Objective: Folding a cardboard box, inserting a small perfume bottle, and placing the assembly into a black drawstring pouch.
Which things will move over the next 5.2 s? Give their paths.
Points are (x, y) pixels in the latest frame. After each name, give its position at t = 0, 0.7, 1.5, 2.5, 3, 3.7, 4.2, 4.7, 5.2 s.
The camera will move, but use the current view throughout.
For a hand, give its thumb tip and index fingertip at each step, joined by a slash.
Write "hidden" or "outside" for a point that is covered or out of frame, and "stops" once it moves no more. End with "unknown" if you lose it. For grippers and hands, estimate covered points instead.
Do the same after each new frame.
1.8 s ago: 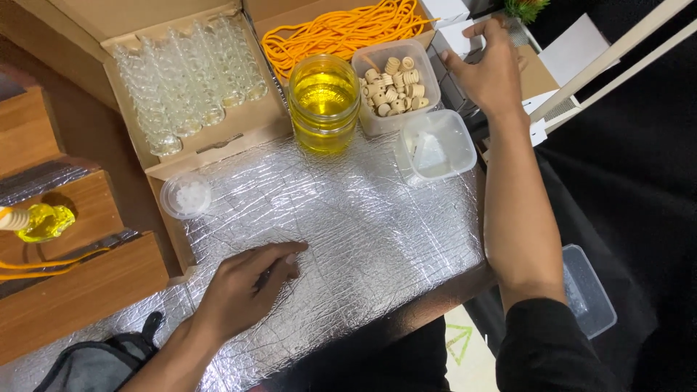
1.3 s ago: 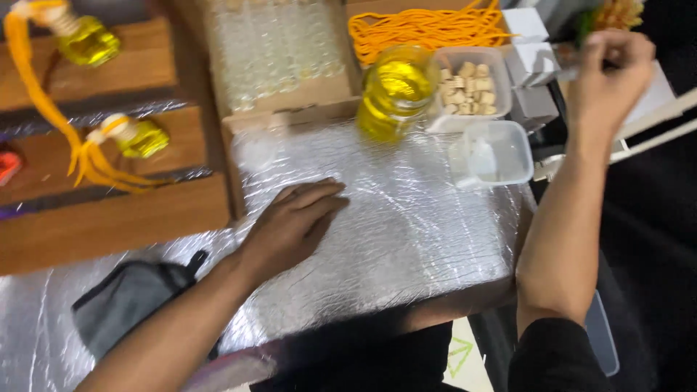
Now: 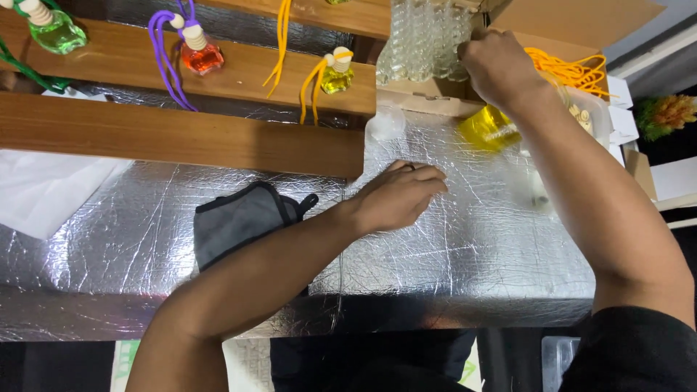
small clear glass bottle: hidden (481, 114) (450, 156) (444, 167) (443, 171) (511, 139) (475, 167) (478, 165) (462, 162)
dark grey cloth pouch with yellow-green lining: (245, 223) (245, 223) (245, 223) (245, 227) (339, 252) (442, 206) (441, 208) (447, 205) (451, 205)
left hand: (428, 199)/(448, 193) (440, 168)/(445, 138) (444, 157)/(450, 144) (306, 233)/(271, 249) (387, 273)/(370, 271) (461, 178)/(465, 166) (438, 172)/(422, 173) (443, 162)/(433, 160) (438, 167)/(448, 154)
right hand: (481, 63)/(474, 66) (499, 96)/(488, 120) (439, 175)/(445, 136) (438, 184)/(440, 143) (438, 188)/(440, 146) (490, 152)/(533, 113) (466, 182)/(479, 141) (480, 175)/(473, 153) (480, 152)/(461, 152)

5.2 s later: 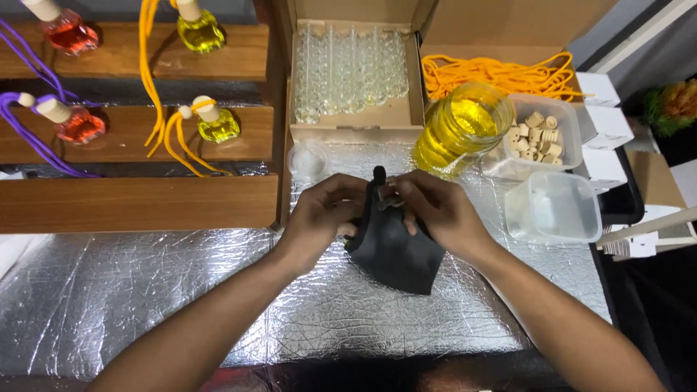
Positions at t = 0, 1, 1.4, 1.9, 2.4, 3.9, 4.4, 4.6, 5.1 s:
small clear glass bottle: (389, 196) (383, 198) (394, 197) (393, 198) (386, 190) (383, 196) (384, 194) (375, 188) (380, 198)
left hand: (358, 205)/(372, 189) (373, 212)/(374, 207) (379, 214)/(382, 208) (383, 217)/(380, 206) (373, 208)/(369, 202) (368, 207)/(362, 204) (370, 213)/(359, 207) (364, 205)/(355, 202) (371, 215)/(359, 207)
right hand: (406, 184)/(388, 184) (396, 203)/(390, 179) (402, 204)/(409, 176) (402, 195)/(405, 185) (402, 194)/(394, 168) (400, 206)/(389, 182) (393, 207)/(391, 180) (394, 204)/(389, 170) (394, 204)/(393, 187)

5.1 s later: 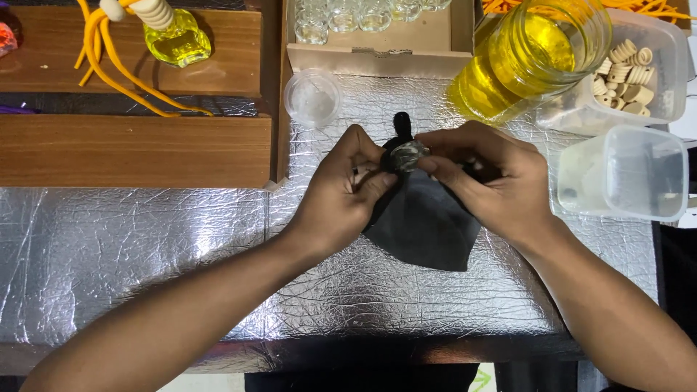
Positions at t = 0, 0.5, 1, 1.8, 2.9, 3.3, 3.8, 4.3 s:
small clear glass bottle: (407, 156) (418, 164) (416, 164) (419, 158) (418, 182) (415, 169) (427, 166) (418, 163)
left hand: (393, 176)/(379, 165) (394, 176)/(379, 174) (390, 169)/(388, 164) (387, 161)/(387, 154) (409, 196)/(418, 181) (406, 189)/(416, 175) (402, 182)/(414, 166) (401, 188)/(411, 170)
right hand: (425, 165)/(426, 141) (429, 160)/(427, 140) (430, 162)/(427, 143) (438, 146)/(430, 139) (429, 182)/(422, 155) (423, 188)/(420, 142) (439, 166)/(450, 140) (427, 163)/(449, 148)

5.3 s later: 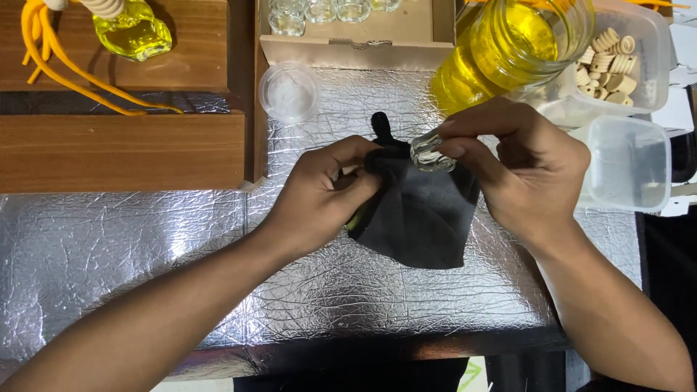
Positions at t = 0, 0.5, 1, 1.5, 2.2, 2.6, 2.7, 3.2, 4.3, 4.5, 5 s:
small clear glass bottle: (431, 154) (409, 141) (396, 153) (388, 150) (384, 167) (384, 164) (384, 164) (385, 168) (393, 157) (393, 145) (393, 144)
dark grey cloth pouch with yellow-green lining: (416, 209) (410, 207) (404, 207) (396, 204) (391, 205) (384, 204) (382, 205) (392, 205) stops
left hand: (380, 175)/(395, 166) (372, 160)/(392, 159) (370, 162)/(364, 161) (374, 159)/(378, 138) (366, 147)/(374, 145) (366, 147)/(383, 152) (369, 149)/(389, 147) (366, 152)/(378, 165) (374, 155)/(365, 149) (377, 158)/(371, 137) (376, 156)/(373, 141)
right hand: (444, 143)/(455, 130) (437, 151)/(431, 119) (425, 164)/(411, 132) (403, 169)/(418, 134) (395, 186)/(394, 175) (386, 192)/(387, 181) (385, 194)/(389, 183) (410, 168)/(399, 145) (400, 182)/(403, 160) (415, 158)/(414, 144) (418, 150)/(417, 145)

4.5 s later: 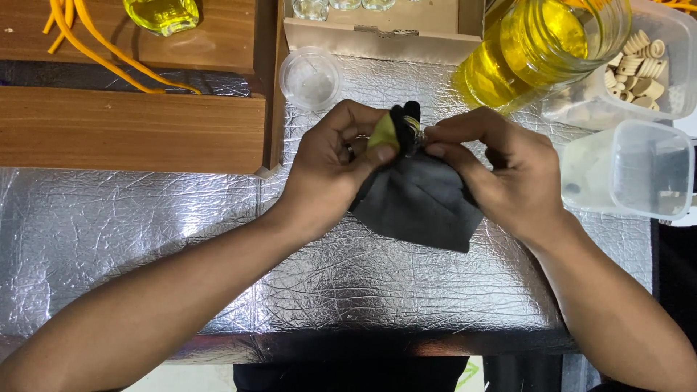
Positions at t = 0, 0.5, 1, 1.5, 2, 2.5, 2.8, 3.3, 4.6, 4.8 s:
small clear glass bottle: (413, 136) (414, 135) (411, 145) (410, 152) (411, 148) (410, 147) (409, 147) (408, 146) (406, 144) (417, 145)
left hand: (396, 149)/(391, 128) (395, 147)/(393, 131) (390, 137)/(385, 142) (389, 134)/(380, 149) (389, 136)/(375, 149) (402, 154)/(386, 144) (400, 150)/(382, 148) (392, 147)/(392, 143) (387, 142)/(403, 124) (402, 159)/(398, 119)
right hand: (435, 151)/(435, 136) (439, 143)/(439, 137) (435, 152)/(430, 147) (422, 162)/(423, 152) (433, 150)/(427, 147) (422, 170)/(426, 164) (421, 168)/(425, 158) (436, 148)/(428, 148) (435, 157)/(434, 149) (436, 155)/(437, 147)

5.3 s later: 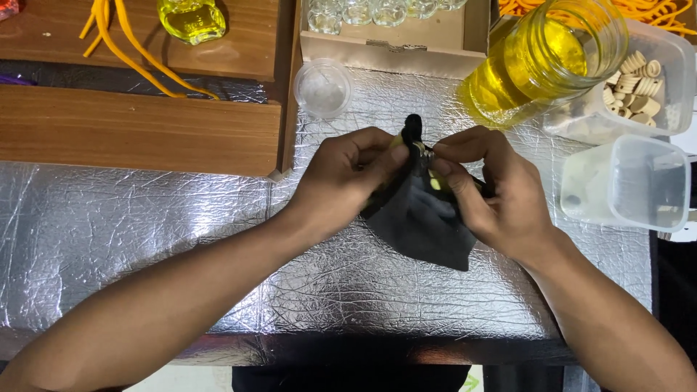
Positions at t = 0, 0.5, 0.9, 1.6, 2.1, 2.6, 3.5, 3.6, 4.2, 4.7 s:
left hand: (406, 150)/(412, 160) (401, 151)/(391, 161) (403, 157)/(402, 163) (410, 180)/(404, 160) (409, 165)/(415, 146) (399, 147)/(414, 152) (422, 170)/(417, 156) (424, 177)/(419, 149) (416, 159)/(409, 147) (399, 140)/(402, 153)
right hand: (443, 166)/(452, 154) (452, 157)/(461, 151) (452, 170)/(476, 172) (453, 171)/(479, 173) (447, 173)/(465, 170) (440, 178)/(446, 169) (446, 170)/(461, 166) (447, 162)/(463, 158) (442, 167)/(448, 155) (442, 165)/(453, 156)

